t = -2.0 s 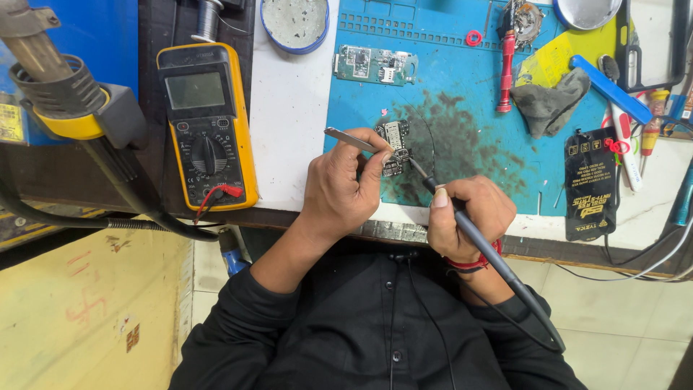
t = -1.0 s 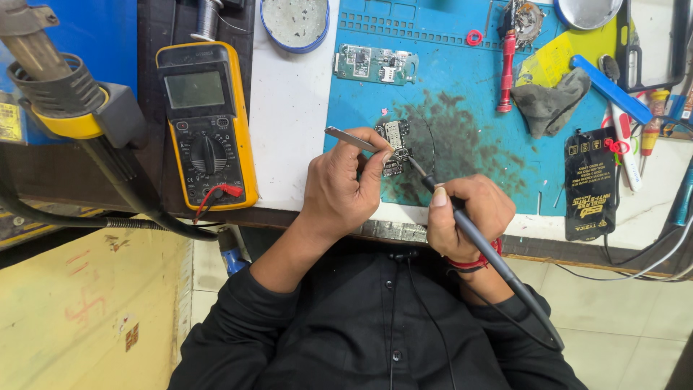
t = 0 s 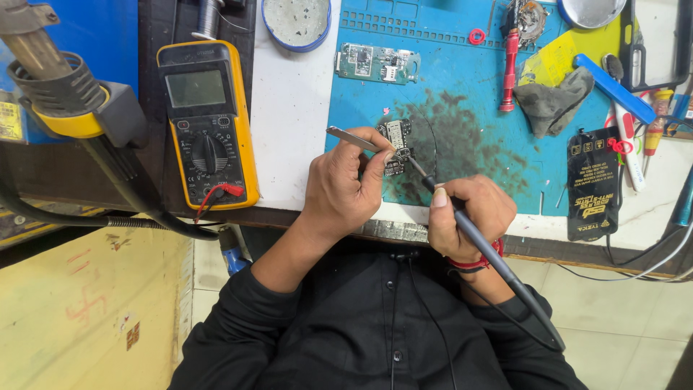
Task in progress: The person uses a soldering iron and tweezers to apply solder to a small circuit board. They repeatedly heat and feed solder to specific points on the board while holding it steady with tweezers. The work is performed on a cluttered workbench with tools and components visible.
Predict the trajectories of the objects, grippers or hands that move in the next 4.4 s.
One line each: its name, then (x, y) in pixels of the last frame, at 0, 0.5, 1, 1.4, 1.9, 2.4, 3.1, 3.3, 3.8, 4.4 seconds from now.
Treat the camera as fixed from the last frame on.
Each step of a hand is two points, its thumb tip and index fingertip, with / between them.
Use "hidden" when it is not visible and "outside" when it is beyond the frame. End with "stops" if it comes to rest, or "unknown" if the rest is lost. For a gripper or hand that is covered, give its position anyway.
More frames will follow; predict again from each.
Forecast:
grey soldering iron: (471, 229) (470, 230) (468, 229) (466, 229) (466, 230) (465, 215) (429, 208) (423, 190) (464, 197) (472, 217)
left hand: (390, 153)/(379, 145) (389, 152)/(378, 144) (391, 153)/(380, 145) (390, 152)/(379, 144) (389, 152)/(378, 144) (381, 149)/(375, 144) (386, 150)/(377, 143) (381, 146)/(374, 141) stops
right hand: (441, 188)/(447, 191) (440, 189)/(447, 192) (438, 189)/(445, 192) (437, 190)/(444, 193) (436, 190)/(444, 194) (439, 179)/(445, 162) (411, 181)/(413, 160) (408, 180)/(413, 146) (439, 166)/(459, 152) (429, 183)/(438, 185)

